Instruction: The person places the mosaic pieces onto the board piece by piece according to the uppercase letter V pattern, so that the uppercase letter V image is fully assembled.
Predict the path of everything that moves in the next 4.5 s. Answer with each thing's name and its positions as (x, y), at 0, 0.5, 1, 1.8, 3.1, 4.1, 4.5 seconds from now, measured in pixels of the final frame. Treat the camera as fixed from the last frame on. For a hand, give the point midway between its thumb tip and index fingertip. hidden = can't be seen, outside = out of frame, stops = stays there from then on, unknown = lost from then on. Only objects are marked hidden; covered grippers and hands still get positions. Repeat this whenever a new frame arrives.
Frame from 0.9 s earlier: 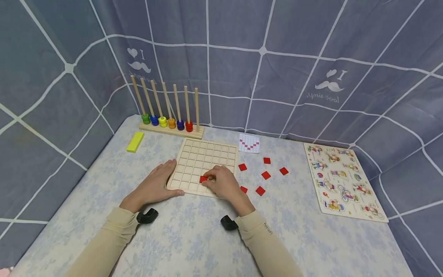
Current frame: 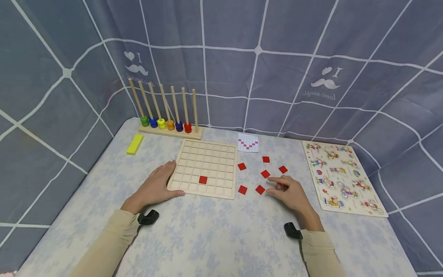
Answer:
red square mosaic tile: (260, 189) (260, 189) (260, 188) (260, 187) (242, 179) (199, 171) (197, 170)
right hand: (263, 186) (260, 191) (259, 192) (261, 190) (242, 183) (199, 172) (196, 171)

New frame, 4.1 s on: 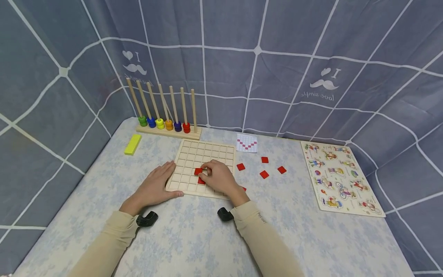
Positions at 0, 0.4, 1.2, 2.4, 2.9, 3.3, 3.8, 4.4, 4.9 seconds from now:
red square mosaic tile: (264, 175) (264, 175) (264, 175) (264, 175) (265, 174) (265, 175) (265, 175) (265, 174) (252, 169)
right hand: (197, 173) (195, 172) (193, 171) (263, 177) (265, 174) (264, 176) (265, 178) (265, 177) (251, 172)

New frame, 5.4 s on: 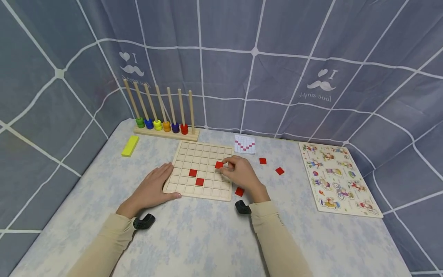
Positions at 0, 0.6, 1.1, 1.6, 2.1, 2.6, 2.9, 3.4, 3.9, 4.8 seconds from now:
red square mosaic tile: (219, 165) (194, 164) (187, 164) stops
right hand: (219, 168) (194, 165) (188, 165) (186, 164) (186, 164) (184, 164) (186, 163) (245, 162) (277, 169) (278, 174)

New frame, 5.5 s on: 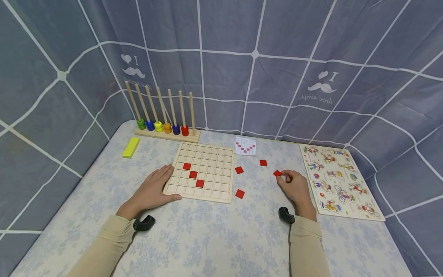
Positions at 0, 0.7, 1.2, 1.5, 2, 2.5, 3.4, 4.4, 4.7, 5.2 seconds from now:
red square mosaic tile: (278, 174) (263, 167) (233, 158) (209, 156) (186, 158) (181, 158) stops
right hand: (278, 177) (264, 171) (233, 161) (208, 158) (186, 158) (180, 158) (178, 158) (261, 162) stops

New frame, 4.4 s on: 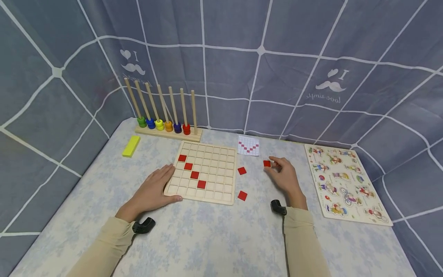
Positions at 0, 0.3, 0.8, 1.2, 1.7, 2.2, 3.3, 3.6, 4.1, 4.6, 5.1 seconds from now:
red square mosaic tile: (267, 163) (267, 164) (266, 165) (265, 165) (266, 165) (266, 164) (224, 172) (214, 175) stops
right hand: (265, 163) (266, 163) (266, 166) (266, 166) (266, 168) (265, 166) (225, 173) (215, 178) (212, 179) (217, 175) (239, 172)

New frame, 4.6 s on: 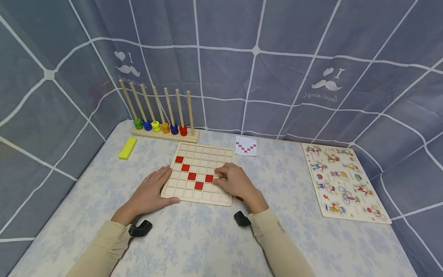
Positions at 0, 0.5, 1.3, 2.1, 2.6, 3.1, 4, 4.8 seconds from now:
red square mosaic tile: (240, 171) (240, 171) (244, 169) (233, 167) (222, 172) (220, 172) stops
right hand: (214, 176) (237, 172) (244, 172) (234, 170) (222, 173) (220, 173) stops

